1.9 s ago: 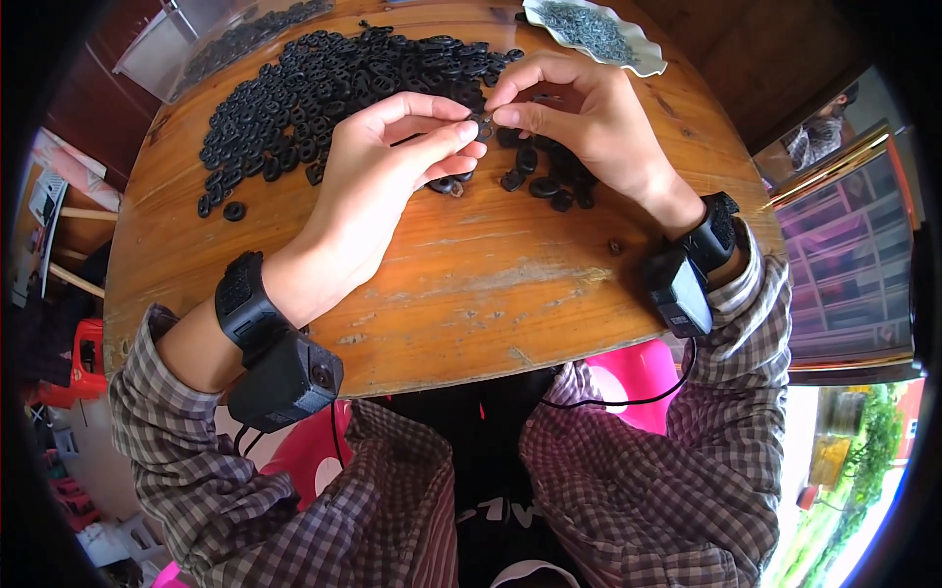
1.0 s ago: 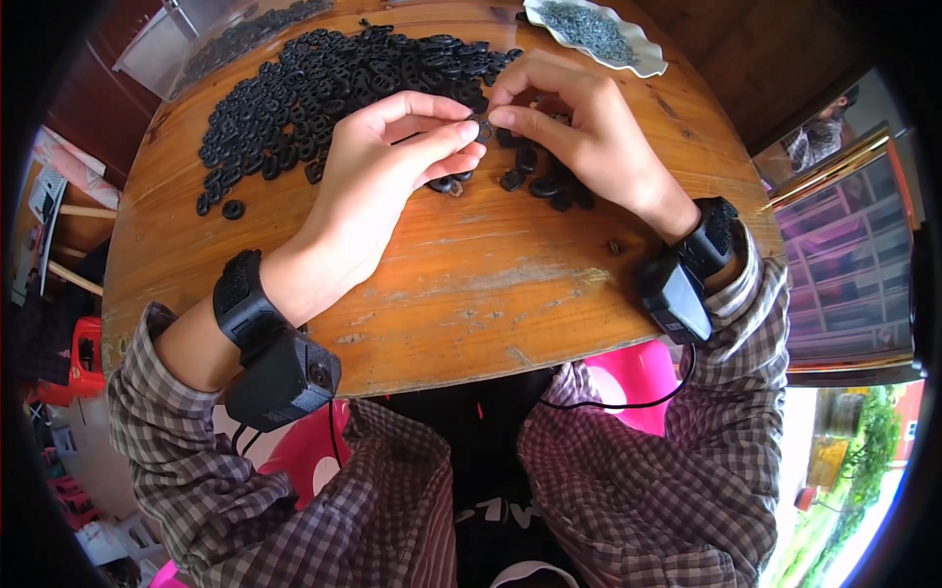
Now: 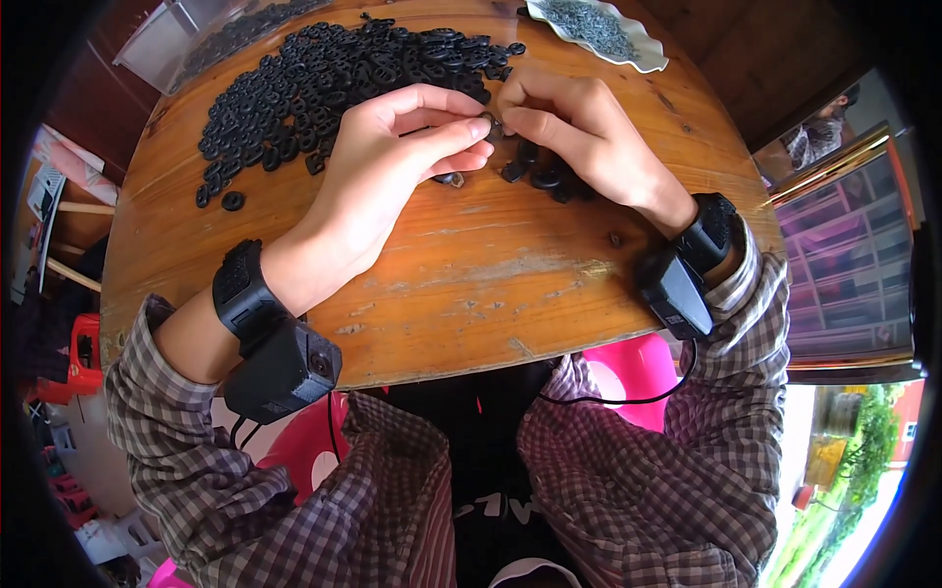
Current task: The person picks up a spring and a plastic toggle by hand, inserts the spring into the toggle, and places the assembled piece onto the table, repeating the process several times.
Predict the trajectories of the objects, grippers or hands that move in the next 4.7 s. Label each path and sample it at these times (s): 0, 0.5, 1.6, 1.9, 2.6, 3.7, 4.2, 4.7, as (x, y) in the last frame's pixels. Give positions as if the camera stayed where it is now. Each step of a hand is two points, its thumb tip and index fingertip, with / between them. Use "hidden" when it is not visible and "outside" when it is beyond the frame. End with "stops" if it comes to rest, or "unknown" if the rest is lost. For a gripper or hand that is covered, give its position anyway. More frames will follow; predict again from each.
black square toggle plunger: (492, 129) (478, 123) (470, 115) (483, 125) (479, 114) (487, 119) (493, 126) (490, 131)
black oval toggle housing: hidden hidden (517, 86) (510, 85) (511, 91) (495, 102) (494, 108) (492, 117)
left hand: (478, 125)/(482, 115) (470, 121)/(469, 90) (468, 117)/(475, 111) (468, 116)/(478, 107) (467, 115)/(471, 107) (467, 117)/(474, 102) (471, 123)/(465, 116) (470, 125)/(464, 118)
right hand: (513, 109)/(519, 127) (510, 115)/(521, 127) (530, 94)/(514, 70) (533, 91)/(509, 68) (536, 90)/(514, 72) (524, 112)/(502, 84) (523, 119)/(505, 94) (520, 127)/(510, 101)

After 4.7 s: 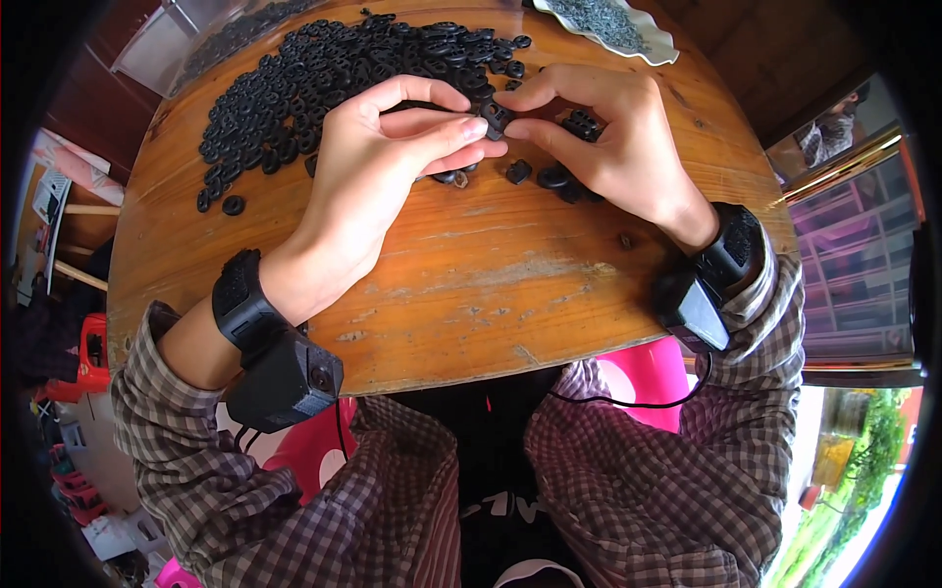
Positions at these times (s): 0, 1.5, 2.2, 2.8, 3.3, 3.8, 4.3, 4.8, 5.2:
right hand: (525, 123)/(515, 96) (514, 157)/(490, 117) (624, 23)/outside (618, 60)/(621, 29) (604, 52)/(609, 37) (601, 53)/(603, 36) (608, 50)/(607, 42) (622, 45)/(609, 35) (617, 46)/(611, 36)

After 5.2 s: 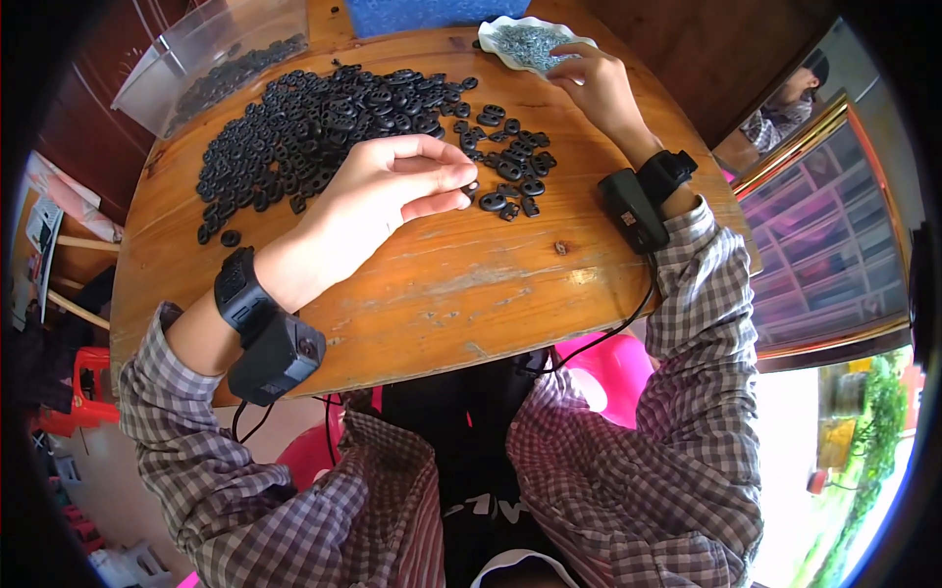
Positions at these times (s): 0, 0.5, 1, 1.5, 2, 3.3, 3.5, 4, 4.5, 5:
black square toggle plunger: hidden (475, 174) (473, 180) (476, 183) (474, 179) (469, 189) (469, 187) (461, 175) (439, 141) (438, 151)
small metal spring: hidden hidden hidden hidden hidden hidden hidden hidden (447, 112) (442, 140)
left hand: (459, 169)/(466, 168) (452, 173)/(466, 164) (456, 174)/(468, 167) (462, 177)/(473, 166) (456, 170)/(466, 162) (457, 179)/(463, 169) (456, 177)/(463, 170) (453, 167)/(461, 161) (421, 140)/(433, 131) (419, 146)/(429, 138)
right hand: (559, 74)/(553, 66) (577, 58)/(576, 48) (575, 64)/(571, 50) (586, 66)/(589, 56) (572, 55)/(579, 54) (677, 190)/(672, 180) (670, 184)/(666, 175) (561, 26)/(565, 21) (461, 111)/(451, 104) (461, 133)/(442, 112)

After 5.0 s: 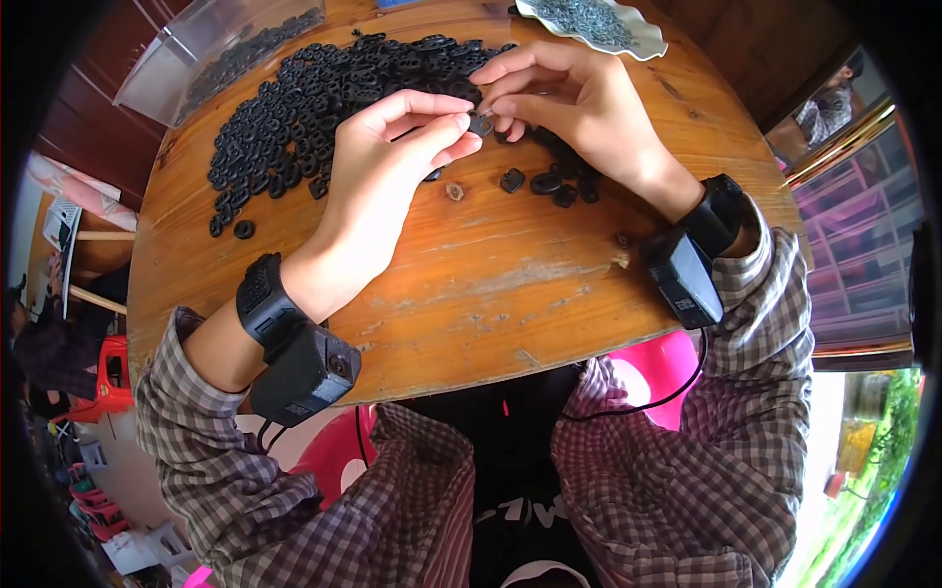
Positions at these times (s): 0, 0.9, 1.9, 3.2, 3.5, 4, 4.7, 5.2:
right hand: (505, 104)/(482, 80) (511, 107)/(483, 83) (500, 113)/(480, 77) (499, 104)/(495, 91) (501, 104)/(495, 90) (500, 107)/(501, 98) (500, 106)/(505, 107) (516, 117)/(511, 109)

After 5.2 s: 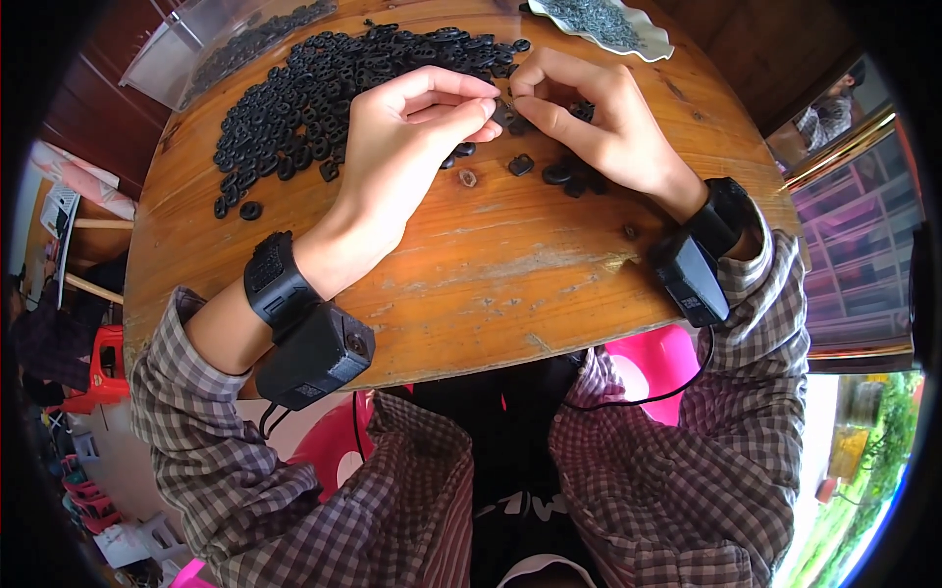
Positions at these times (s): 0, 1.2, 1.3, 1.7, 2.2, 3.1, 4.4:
black square toggle plunger: (502, 113) (503, 108) (508, 114) (505, 115) (506, 118) (488, 103) (517, 99)
black oval toggle housing: (556, 173) (556, 173) (556, 173) (556, 173) (556, 173) (549, 169) (524, 84)
left hand: (485, 105)/(493, 94) (508, 114)/(505, 87) (512, 112)/(508, 88) (500, 100)/(502, 75) (498, 104)/(496, 93) (478, 105)/(482, 93) (508, 100)/(509, 92)
right hand: (530, 108)/(525, 101) (528, 102)/(534, 116) (527, 104)/(535, 122) (521, 91)/(525, 112) (524, 97)/(527, 117) (557, 174)/(549, 152) (549, 104)/(531, 67)

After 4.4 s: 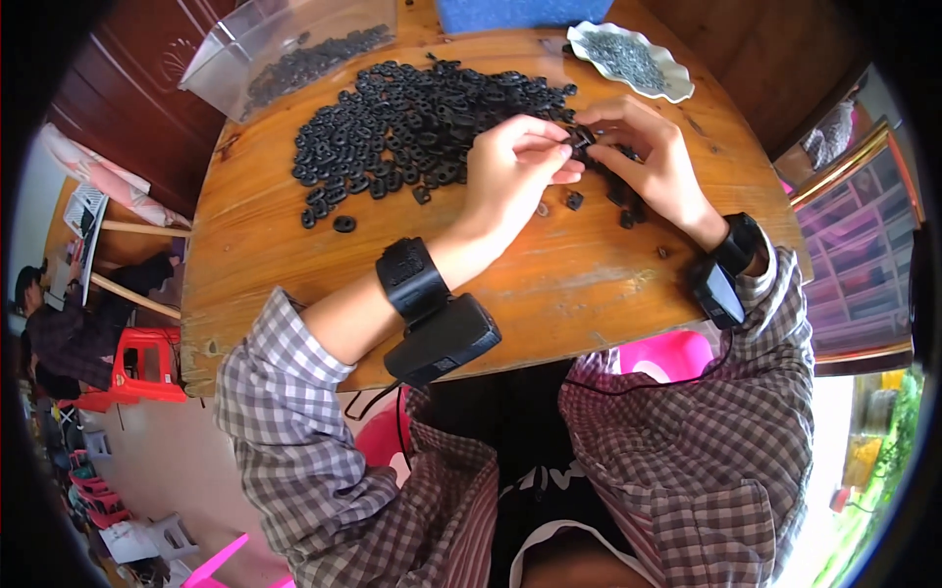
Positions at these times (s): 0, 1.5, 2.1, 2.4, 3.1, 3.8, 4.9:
black square toggle plunger: (574, 146) (558, 155) (563, 157) (567, 163) (560, 161) (559, 155) (573, 163)
left hand: (567, 147)/(567, 139) (551, 151)/(548, 146) (554, 155)/(552, 147) (557, 159)/(554, 147) (555, 156)/(552, 144) (550, 148)/(551, 143) (554, 160)/(551, 132)
right hand: (599, 151)/(585, 119) (585, 147)/(565, 126) (589, 138)/(570, 125) (590, 147)/(566, 132) (588, 150)/(570, 128) (590, 136)/(576, 131) (591, 139)/(574, 118)

